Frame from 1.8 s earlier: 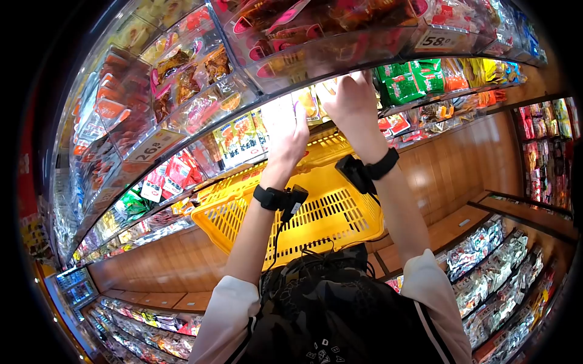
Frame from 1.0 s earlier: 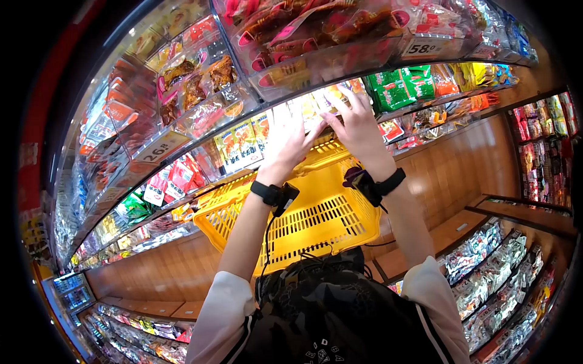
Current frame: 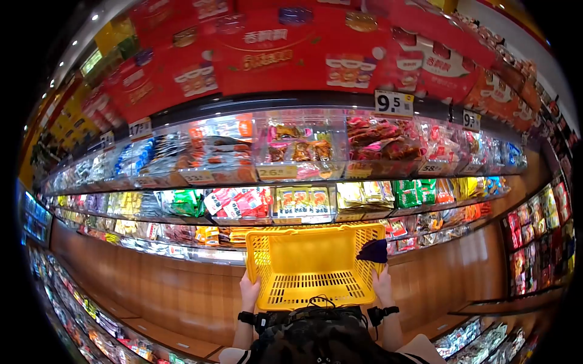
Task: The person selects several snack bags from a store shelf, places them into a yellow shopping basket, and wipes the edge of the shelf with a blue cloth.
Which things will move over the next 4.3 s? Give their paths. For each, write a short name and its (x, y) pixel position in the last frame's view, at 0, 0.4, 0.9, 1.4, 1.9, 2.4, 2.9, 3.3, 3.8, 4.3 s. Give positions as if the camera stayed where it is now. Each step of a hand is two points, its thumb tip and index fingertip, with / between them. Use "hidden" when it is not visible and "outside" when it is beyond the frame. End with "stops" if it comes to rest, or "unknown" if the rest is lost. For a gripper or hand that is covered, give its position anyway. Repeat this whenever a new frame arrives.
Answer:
yellow shopping basket: (314, 266) (316, 267) (317, 269) (313, 313) (309, 309) (282, 290) (286, 269) (286, 268) (283, 266) (278, 268)
dark blue-purple cloth: (373, 251) (373, 251) (373, 251) (373, 251) (373, 251) (373, 251) (373, 251) (373, 251) (335, 251) (353, 249)
left hand: (260, 273)/(256, 266) (259, 270)/(255, 264) (259, 279)/(254, 272) (259, 331)/(257, 325) (253, 318)/(253, 312) (225, 291)/(226, 285) (231, 275)/(230, 269) stops
right hand: (374, 269)/(381, 262) (374, 269)/(381, 262) (375, 272)/(386, 262) (371, 306)/(377, 294) (368, 312)/(377, 297) (340, 302)/(351, 289) (347, 282)/(359, 270) (346, 274)/(354, 263) (327, 227)/(329, 226) (304, 202)/(317, 206)

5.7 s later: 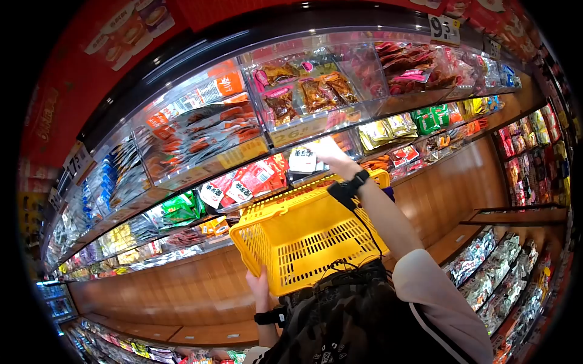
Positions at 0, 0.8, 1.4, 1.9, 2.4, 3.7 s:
stack of yellow-and-white snack bags: (306, 158) (311, 146) hidden hidden (321, 150) (278, 237)
right hand: (303, 143)/(301, 140) (317, 136)/(311, 131) (299, 118)/(295, 117) (300, 110)/(295, 110) (323, 126)/(315, 127) (279, 237)/(275, 230)

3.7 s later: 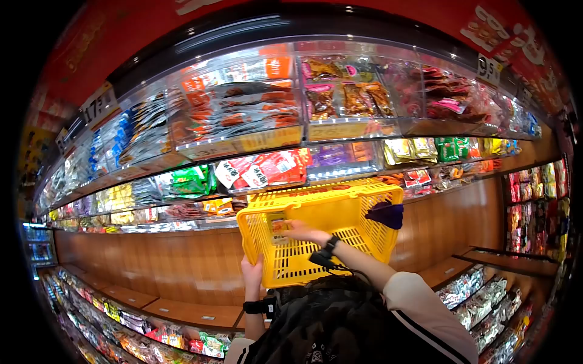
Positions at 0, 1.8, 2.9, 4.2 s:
dark blue-purple cloth: (386, 215) (328, 141) (320, 158) (312, 161)
right hand: (280, 231)/(277, 223) (347, 125)/(342, 120) (314, 150)/(312, 135) (326, 171)/(329, 156)

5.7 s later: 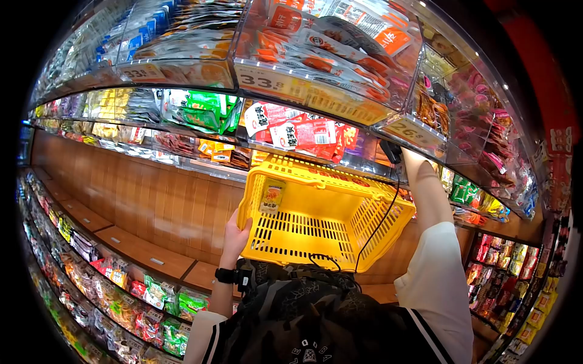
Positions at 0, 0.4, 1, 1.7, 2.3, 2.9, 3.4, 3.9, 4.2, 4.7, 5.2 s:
dark blue-purple cloth: hidden hidden (355, 152) (368, 150) (377, 148) (426, 216) (419, 228) (397, 218) (401, 215) (396, 223) (396, 223)
right hand: (386, 133)/(394, 129) (348, 134)/(356, 125) (364, 166)/(364, 150) (392, 141)/(386, 152) (380, 130)/(383, 123) (444, 216)/(443, 202) (399, 236)/(399, 228) (391, 222)/(405, 212) (397, 219)/(412, 213) (298, 205)/(296, 194) (273, 195)/(274, 186)

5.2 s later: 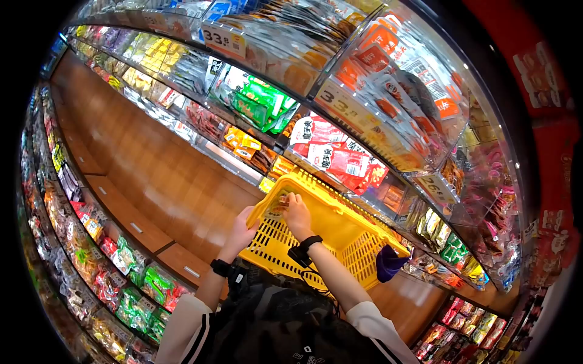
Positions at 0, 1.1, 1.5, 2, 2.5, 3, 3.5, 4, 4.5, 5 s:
yellow shopping basket: (319, 235) (317, 238) (312, 239) (306, 239) (316, 240) stops
yellow-and-white snack bag: (285, 200) (372, 187) (360, 185) (361, 186) (366, 187) stops
yellow-and-white snack bag: hidden hidden hidden hidden hidden hidden (280, 207) (294, 218) (394, 222) (373, 198)
right hand: (282, 206)/(286, 199) (394, 191)/(399, 186) (369, 179)/(376, 179) (375, 186)/(380, 185) (292, 212)/(297, 208) (282, 208)/(292, 201) (281, 204)/(292, 207) (301, 218)/(303, 213) (411, 217)/(410, 208) (383, 191)/(385, 192)

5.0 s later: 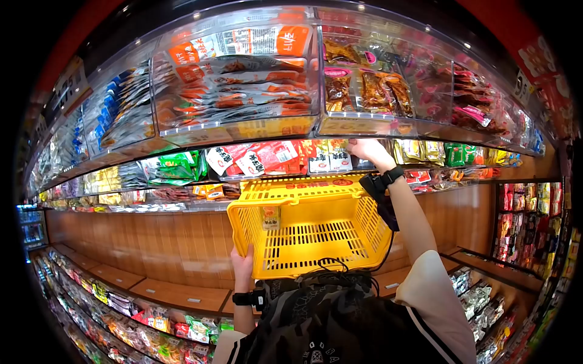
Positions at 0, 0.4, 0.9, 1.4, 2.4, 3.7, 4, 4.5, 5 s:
yellow-and-white snack bag: hidden hidden hidden (268, 213) (375, 164) (357, 153) stops
right hand: (344, 143)/(349, 141) (343, 145)/(348, 140) (283, 218)/(287, 213) (273, 217)/(273, 205) (376, 149)/(369, 149) (355, 157)/(356, 137) (354, 158)/(354, 134) (344, 197)/(345, 193) (272, 212)/(276, 211)

